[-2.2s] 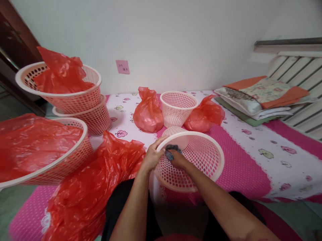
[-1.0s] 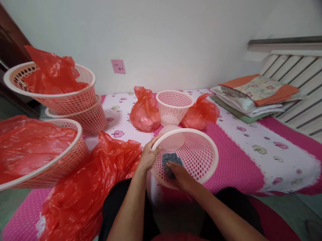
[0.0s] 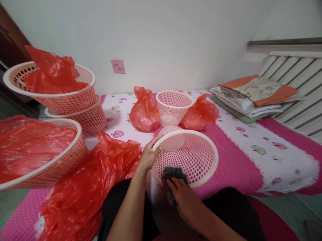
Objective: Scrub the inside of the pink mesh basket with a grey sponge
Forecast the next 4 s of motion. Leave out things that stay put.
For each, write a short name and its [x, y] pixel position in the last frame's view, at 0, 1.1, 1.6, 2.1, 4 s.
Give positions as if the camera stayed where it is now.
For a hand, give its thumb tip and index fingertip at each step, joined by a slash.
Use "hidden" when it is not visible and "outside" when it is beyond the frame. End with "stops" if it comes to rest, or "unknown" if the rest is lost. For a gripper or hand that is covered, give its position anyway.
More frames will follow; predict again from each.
pink mesh basket: [183, 157] [183, 157] [183, 156] [182, 152] [194, 152]
grey sponge: [173, 179] [164, 187] [161, 189] [177, 205] [189, 143]
left hand: [163, 147]/[164, 136] [163, 145]/[163, 135] [164, 145]/[163, 135] [161, 142]/[159, 134] [171, 158]/[171, 156]
right hand: [180, 200]/[166, 180] [171, 206]/[159, 183] [163, 187]/[157, 177] [178, 203]/[171, 194] [188, 142]/[186, 138]

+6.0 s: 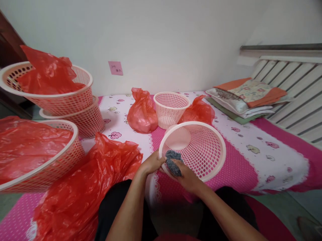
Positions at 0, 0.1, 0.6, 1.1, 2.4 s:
pink mesh basket: [192, 151] [193, 152] [193, 152] [192, 147] [189, 142]
grey sponge: [173, 163] [173, 163] [176, 176] [175, 173] [176, 200]
right hand: [171, 173]/[166, 160] [172, 173]/[166, 162] [172, 172]/[170, 165] [173, 172]/[174, 167] [177, 198]/[172, 191]

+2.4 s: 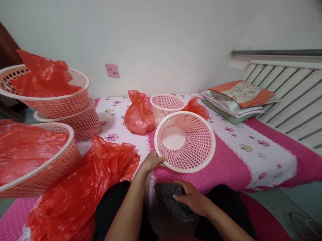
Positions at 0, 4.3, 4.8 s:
grey sponge: [173, 199] [169, 171] [163, 176]
right hand: [173, 198]/[168, 191] [166, 179]/[165, 166] [163, 187]/[157, 178]

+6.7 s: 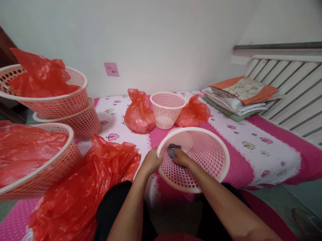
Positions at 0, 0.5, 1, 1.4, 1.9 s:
grey sponge: [173, 150] [172, 153] [173, 163] [173, 173] [173, 182]

